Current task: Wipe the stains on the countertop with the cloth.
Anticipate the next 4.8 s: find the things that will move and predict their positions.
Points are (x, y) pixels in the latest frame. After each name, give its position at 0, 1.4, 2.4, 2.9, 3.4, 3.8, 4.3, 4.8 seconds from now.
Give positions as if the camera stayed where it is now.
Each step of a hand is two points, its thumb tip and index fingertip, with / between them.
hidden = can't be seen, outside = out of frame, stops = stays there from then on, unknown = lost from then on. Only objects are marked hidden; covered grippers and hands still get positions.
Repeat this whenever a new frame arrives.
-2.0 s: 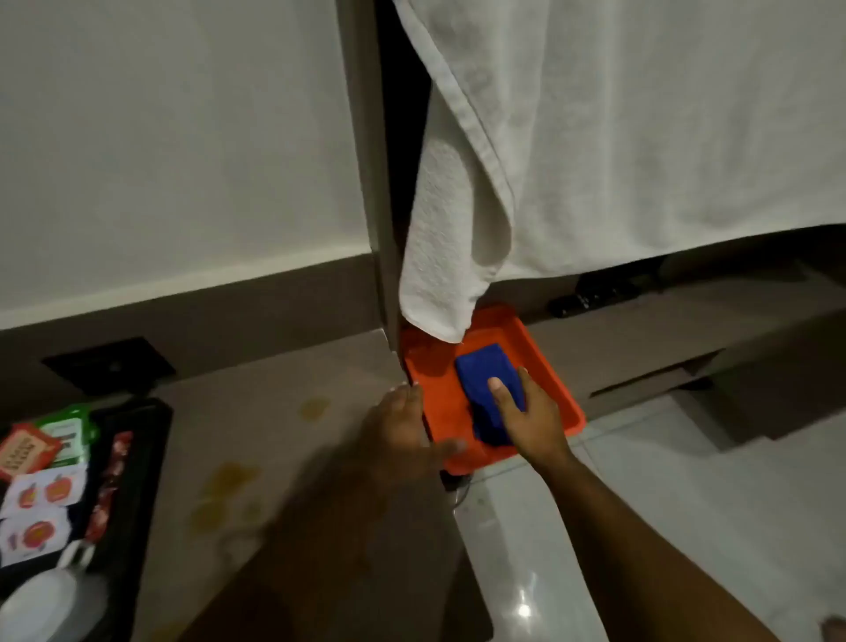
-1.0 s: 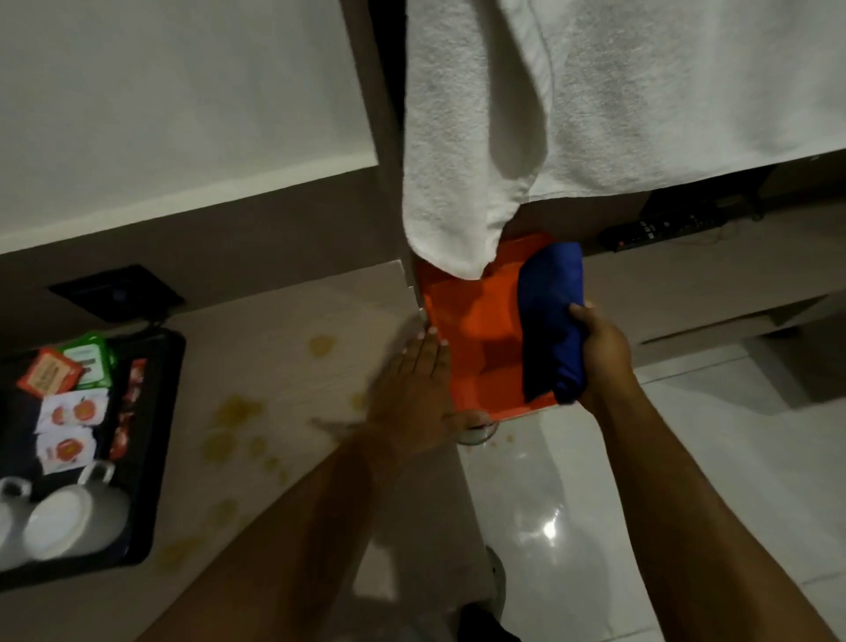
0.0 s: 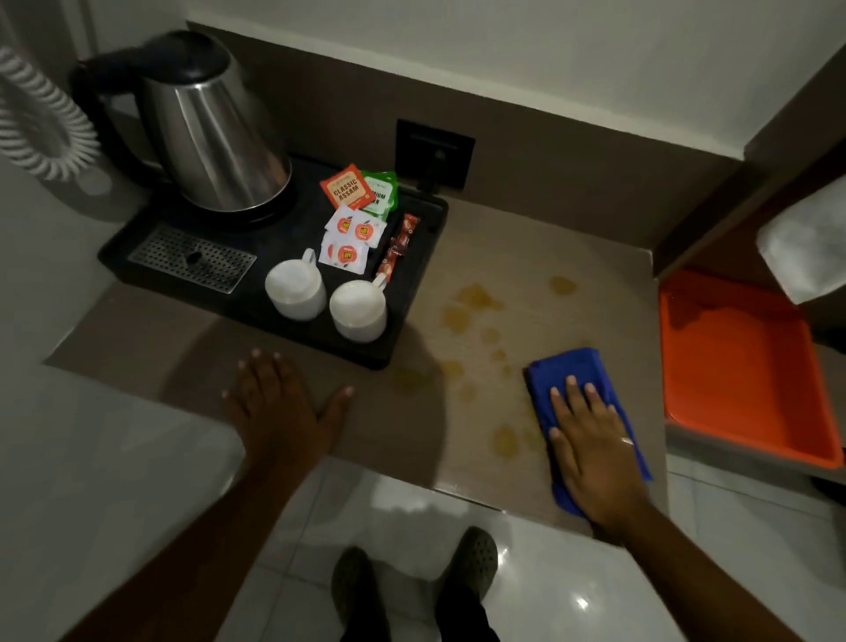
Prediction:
blue cloth: (583, 422) (506, 407) (457, 393) (450, 419) (425, 418) (614, 442) (575, 451) (596, 386)
left hand: (346, 391)/(276, 363) (338, 363)/(261, 335) stops
right hand: (555, 427)/(559, 389) (472, 410)/(490, 368) (433, 417)/(421, 369) (431, 455)/(411, 403) (385, 434)/(392, 380) (592, 436)/(617, 405) (551, 473)/(558, 418) (572, 394)/(580, 356)

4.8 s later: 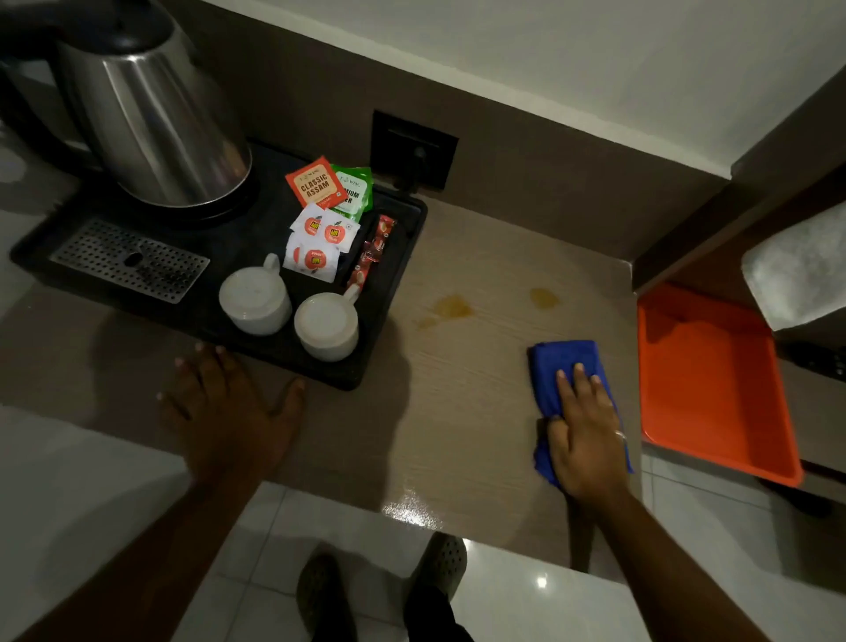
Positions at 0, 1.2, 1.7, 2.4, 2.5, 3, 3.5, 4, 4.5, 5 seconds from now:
blue cloth: (576, 408) (533, 287) (515, 289) (570, 309) (574, 284) (524, 285) (462, 332) (560, 435) (469, 460) (586, 470)
right hand: (552, 417)/(561, 374) (516, 292)/(520, 262) (496, 294)/(499, 260) (556, 315)/(564, 284) (547, 276)/(573, 262) (518, 305)/(512, 270) (426, 333)/(449, 296) (520, 427)/(549, 396) (444, 503)/(450, 438) (555, 480)/(569, 430)

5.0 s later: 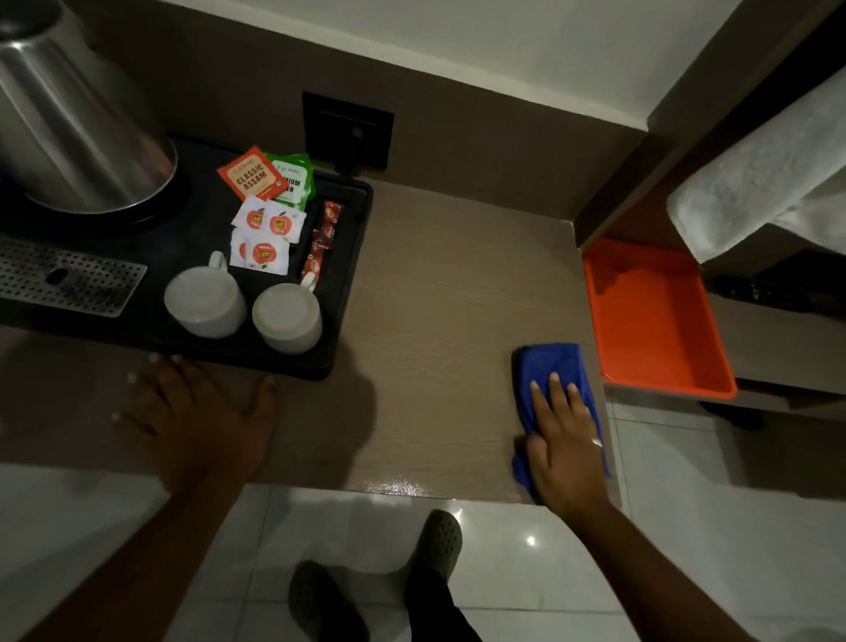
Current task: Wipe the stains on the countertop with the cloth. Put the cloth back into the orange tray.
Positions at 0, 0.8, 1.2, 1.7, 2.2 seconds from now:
blue cloth: (558, 416) (498, 257) (401, 387) (478, 374) (775, 369)
left hand: (267, 386)/(173, 367) (264, 382)/(171, 366) (270, 380)/(175, 360) (345, 447)/(293, 405) (643, 377)/(594, 309)
right hand: (532, 430)/(538, 382) (471, 262)/(483, 233) (366, 418)/(370, 359) (498, 356)/(493, 363) outside

